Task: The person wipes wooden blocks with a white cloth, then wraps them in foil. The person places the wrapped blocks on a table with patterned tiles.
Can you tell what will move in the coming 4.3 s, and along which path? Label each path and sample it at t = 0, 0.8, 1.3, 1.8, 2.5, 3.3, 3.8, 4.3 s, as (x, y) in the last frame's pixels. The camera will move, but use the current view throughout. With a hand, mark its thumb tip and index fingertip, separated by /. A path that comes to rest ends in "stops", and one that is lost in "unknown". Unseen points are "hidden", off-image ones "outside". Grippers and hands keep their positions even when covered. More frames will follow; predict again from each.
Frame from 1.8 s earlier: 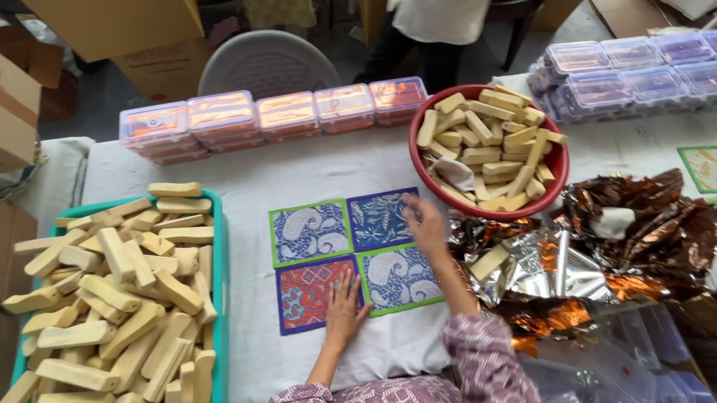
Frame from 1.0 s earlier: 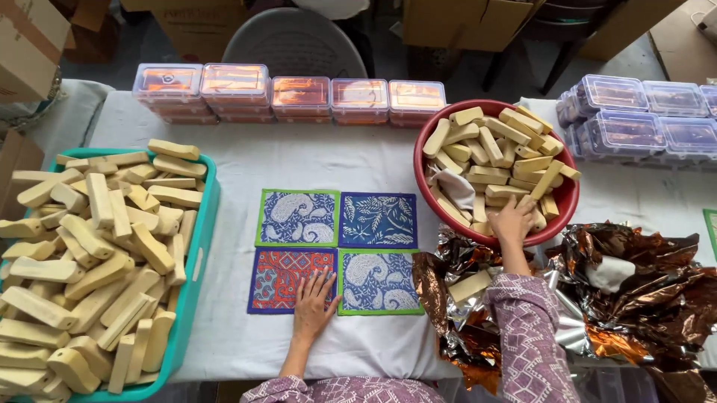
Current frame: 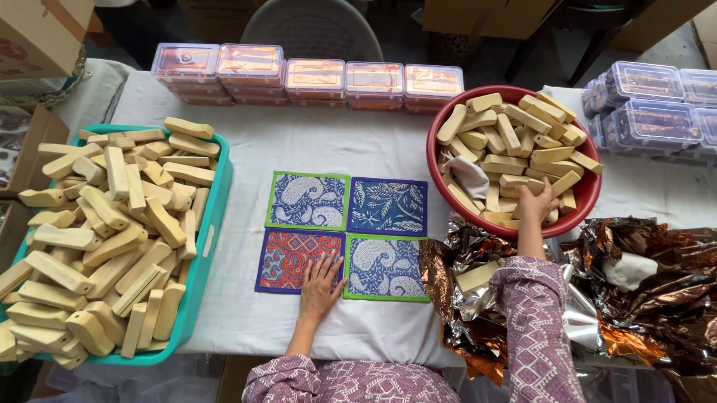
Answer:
white cloth: (468, 176) (468, 176) (468, 176) (469, 171) (405, 176) (328, 247) (312, 245) (291, 241)
pale wooden block: hidden (389, 181) (309, 254) (309, 254) (309, 254) (309, 254) (309, 254) (311, 240)
pale wooden block: hidden (387, 172) (295, 220) stops
left hand: (347, 280)/(341, 257) (346, 281)/(336, 256) (341, 289)/(329, 263) (338, 288)/(322, 260) (336, 284)/(322, 258) (322, 255)/(324, 254) (299, 240)/(309, 238) (288, 236)/(299, 230)
right hand: (520, 185)/(546, 178) (395, 197)/(400, 189) (430, 176)/(444, 164) (470, 180)/(472, 173) (416, 193)/(417, 191) (349, 258)/(339, 244) (360, 249)/(370, 238) (342, 247)/(345, 236)

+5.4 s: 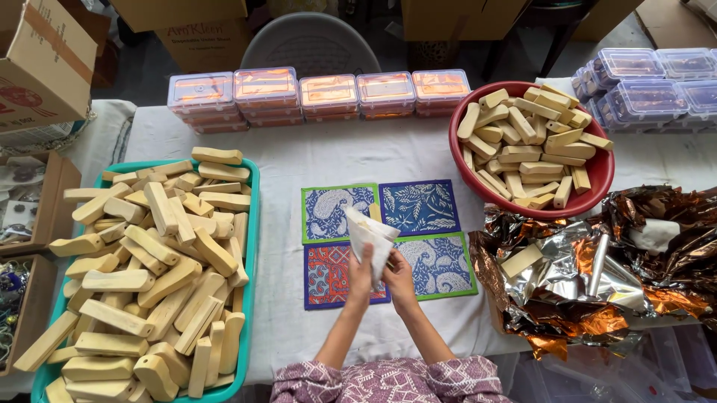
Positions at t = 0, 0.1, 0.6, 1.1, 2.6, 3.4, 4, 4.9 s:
white cloth: (371, 241) (374, 245) (365, 243) (381, 255) (380, 272) (378, 281) (386, 280) (378, 282)
pale wooden block: (369, 227) (371, 229) (371, 245) (398, 247) (385, 250) stops
left hand: (367, 244)/(367, 237) (371, 248)/(372, 242) (357, 245)/(366, 239) (393, 261)/(382, 249) (377, 261)/(383, 258) (384, 268)/(380, 264) (386, 261)/(388, 256) (377, 269)/(377, 247)
right hand: (376, 261)/(378, 249) (381, 261)/(383, 250) (378, 263)/(386, 252) (413, 237)/(421, 230) (398, 244)/(396, 236) (396, 250)/(397, 242) (401, 242)/(396, 235) (401, 252)/(392, 252)

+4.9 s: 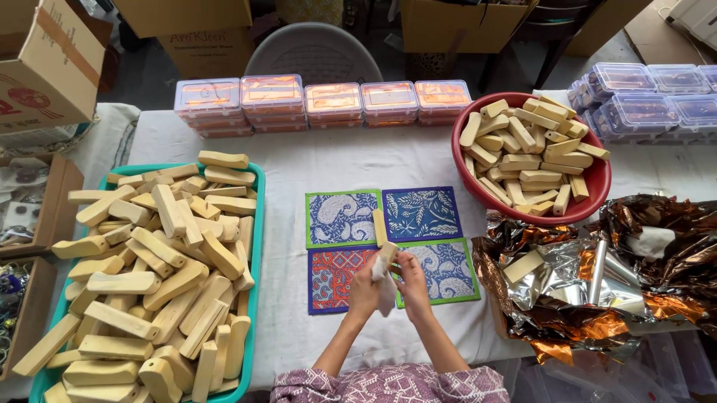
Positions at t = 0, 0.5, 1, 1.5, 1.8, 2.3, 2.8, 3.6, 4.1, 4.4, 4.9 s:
white cloth: (383, 285) (359, 283) (402, 240) (362, 252) (377, 256) (400, 254) (395, 244) (383, 224) (386, 250) (394, 252) (399, 249)
pale wooden block: (387, 255) (354, 260) (346, 257) (360, 254) (357, 244) (398, 266) (385, 250) (371, 238) stops
pale wooden block: (380, 227) (380, 227) (380, 227) (380, 227) (380, 227) (380, 227) (380, 227) (382, 224) (386, 262) (387, 262) (391, 254)
left hand: (382, 272)/(382, 251) (348, 253)/(353, 249) (337, 245)/(335, 243) (368, 249)/(364, 240) (350, 240)/(346, 227) (398, 271)/(392, 259) (394, 279)/(380, 250) (349, 265)/(351, 261) (376, 259)/(371, 248) (386, 259)/(379, 243) (382, 257)/(369, 251)
right hand: (406, 256)/(396, 256) (358, 303)/(370, 269) (415, 266)/(412, 248) (368, 267)/(374, 234) (386, 264)/(385, 242) (410, 241)/(398, 238) (401, 248)/(395, 245) (387, 241)/(388, 215) (395, 248)/(390, 247) (395, 246)/(387, 249) (423, 239)/(397, 236)

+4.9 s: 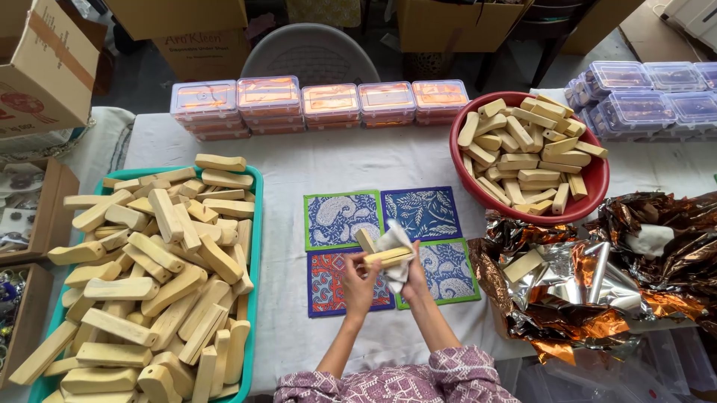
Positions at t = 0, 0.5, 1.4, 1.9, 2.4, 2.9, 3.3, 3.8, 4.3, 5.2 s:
white cloth: (395, 252) (391, 248) (397, 254) (407, 247) (392, 256) (388, 257) (398, 258) (385, 266) (408, 253) (398, 263)
pale wooden block: (367, 244) (367, 244) (367, 244) (367, 244) (367, 244) (367, 244) (367, 244) (367, 244) (366, 245) (383, 269)
pale wooden block: (388, 257) (375, 252) (376, 252) (378, 250) (382, 248) (371, 250) (390, 259) (378, 236) stops
left hand: (378, 261)/(365, 255) (381, 263)/(367, 260) (371, 255)/(362, 241) (363, 251)/(357, 244) (384, 276)/(378, 255) (364, 250)/(361, 234) (391, 269)/(381, 257) (376, 266)/(375, 257) (382, 263)/(371, 241) (389, 279)/(385, 254)
right hand: (419, 242)/(393, 239) (408, 234)/(383, 227) (400, 246)/(391, 250) (416, 238)/(403, 236) (391, 252)/(378, 249) (387, 253)/(379, 252) (412, 246)/(388, 240) (382, 258)/(380, 253) (412, 256)/(416, 249) (399, 254)/(391, 253)

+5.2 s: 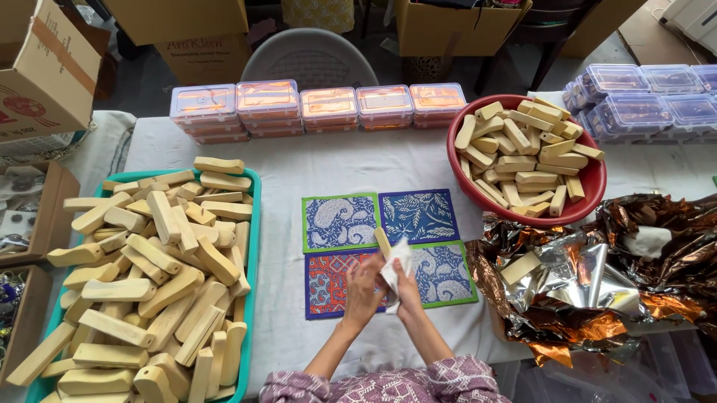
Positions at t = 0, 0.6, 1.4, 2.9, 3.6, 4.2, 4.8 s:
white cloth: (397, 269) (398, 261) (392, 271) (475, 183) (481, 191) stops
pale wooden block: (381, 275) (383, 273) (382, 253) (350, 282) (350, 286) (374, 260) (379, 260)
pale wooden block: (383, 243) (383, 243) (383, 243) (383, 243) (402, 242) (384, 259) (389, 261)
left hand: (387, 285)/(383, 260) (378, 277)/(373, 261) (388, 280)/(376, 255) (348, 276)/(354, 273) (345, 280)/(348, 276) (374, 261)/(373, 251) (387, 269)/(377, 248)
right hand: (398, 260)/(389, 259) (406, 254)/(396, 260) (394, 265)/(385, 263) (454, 196)/(483, 178) (399, 246)/(406, 228) (385, 256)/(381, 249) (390, 258)/(387, 251)

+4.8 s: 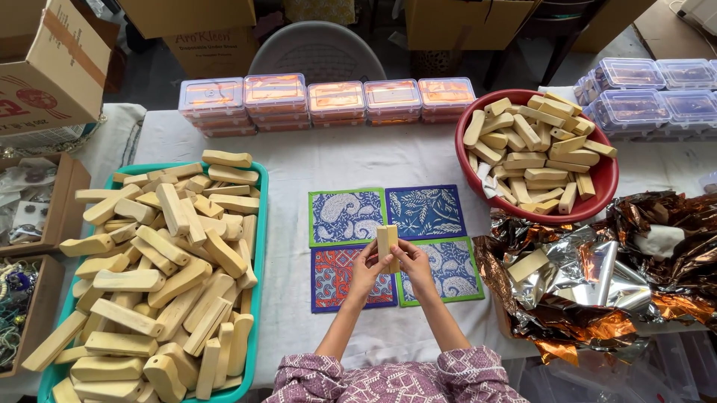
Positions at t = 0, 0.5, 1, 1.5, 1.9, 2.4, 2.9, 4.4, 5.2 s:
left hand: (391, 256)/(381, 237) (387, 249)/(377, 225) (379, 260)/(383, 242) (374, 260)/(369, 235) (374, 256)/(373, 238) (373, 255)/(374, 238) (371, 255)/(373, 237) (374, 257)/(373, 236) (378, 254)/(376, 237)
right hand: (394, 246)/(391, 239) (411, 246)/(411, 237) (394, 259)/(388, 238) (393, 257)/(389, 238) (396, 255)/(393, 236) (398, 254)/(392, 235) stops

